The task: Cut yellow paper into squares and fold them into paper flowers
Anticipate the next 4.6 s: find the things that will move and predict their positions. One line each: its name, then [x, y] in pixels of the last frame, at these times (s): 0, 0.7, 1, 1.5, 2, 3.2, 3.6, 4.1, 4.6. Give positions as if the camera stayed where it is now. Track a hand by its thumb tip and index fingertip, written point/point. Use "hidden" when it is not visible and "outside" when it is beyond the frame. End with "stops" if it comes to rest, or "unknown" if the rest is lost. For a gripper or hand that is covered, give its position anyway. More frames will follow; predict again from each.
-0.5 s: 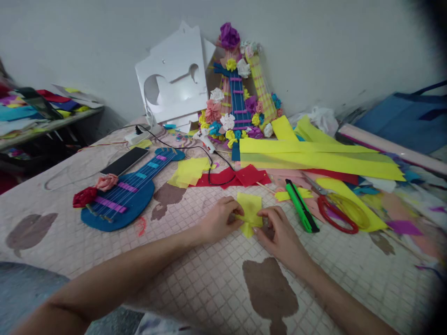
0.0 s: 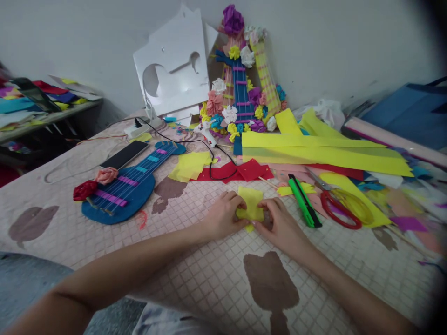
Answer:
left hand: [248, 222]/[245, 211] [246, 220]/[244, 217] [244, 217]/[244, 218] [243, 217]/[244, 217] [243, 218]/[244, 218] [242, 216]/[242, 210] [238, 205]/[237, 202] [239, 218]/[239, 204] [244, 206]/[238, 187]
right hand: [257, 221]/[259, 209] [258, 221]/[256, 215] [257, 222]/[256, 218] [254, 224]/[254, 222] [254, 222]/[255, 221] [259, 222]/[257, 221] [262, 217]/[261, 214] [257, 200]/[253, 196] [250, 193]/[253, 192]

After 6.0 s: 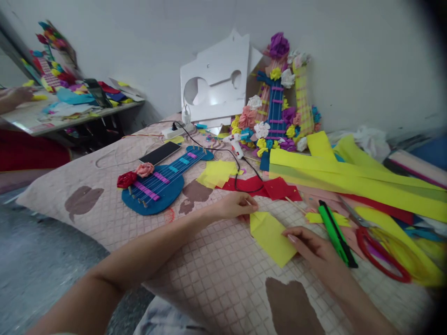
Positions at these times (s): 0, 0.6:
left hand: [261, 209]/[257, 210] [256, 219]/[265, 211]
right hand: [289, 237]/[283, 236] [291, 247]/[284, 239]

